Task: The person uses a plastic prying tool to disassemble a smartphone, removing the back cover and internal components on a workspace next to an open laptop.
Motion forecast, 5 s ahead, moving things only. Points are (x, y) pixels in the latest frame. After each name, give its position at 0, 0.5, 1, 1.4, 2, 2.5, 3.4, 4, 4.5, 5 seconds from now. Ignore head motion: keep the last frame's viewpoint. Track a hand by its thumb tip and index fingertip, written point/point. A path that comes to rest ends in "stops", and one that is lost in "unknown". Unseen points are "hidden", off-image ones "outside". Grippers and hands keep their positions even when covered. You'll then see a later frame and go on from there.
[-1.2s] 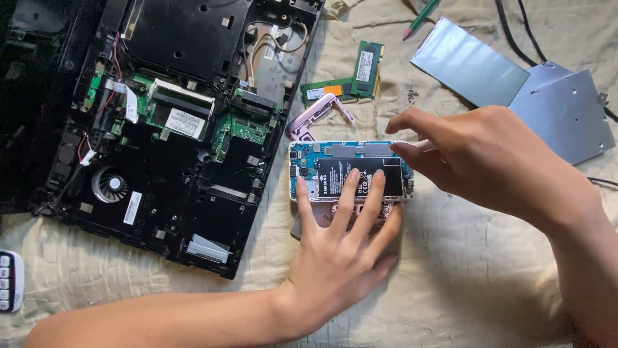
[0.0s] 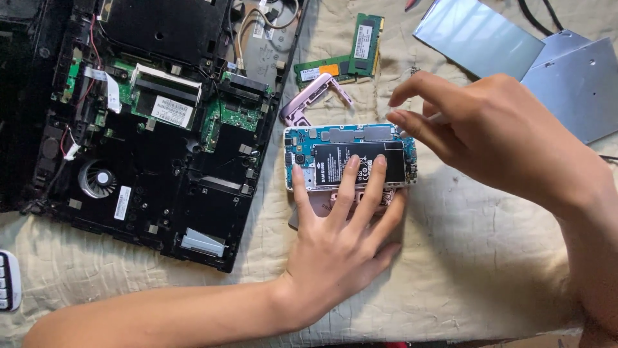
thin white prying tool: (434, 119) (434, 118) (429, 121) (422, 133) (425, 130) (428, 127) (417, 132) stops
right hand: (400, 124)/(401, 102) (402, 120)/(404, 99) (399, 129)/(399, 95) (400, 140)/(393, 103) (392, 123)/(392, 104) (400, 132)/(393, 106) (421, 144)/(403, 114) (418, 142)/(400, 114) (411, 138)/(411, 122) (414, 144)/(400, 116)

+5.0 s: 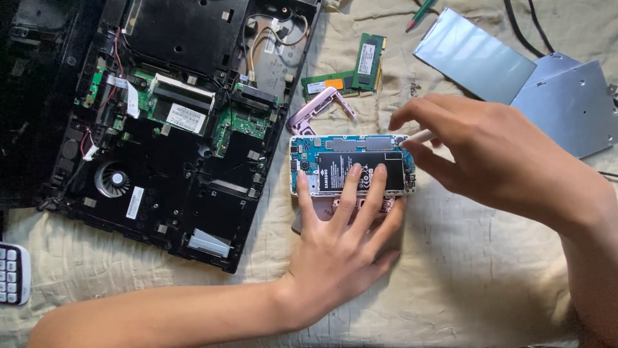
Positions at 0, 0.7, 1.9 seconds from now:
left hand: (399, 248)/(401, 194) (398, 248)/(401, 194) (380, 239)/(414, 205)
right hand: (416, 153)/(404, 126) (422, 146)/(413, 129) (467, 61)/(461, 59)

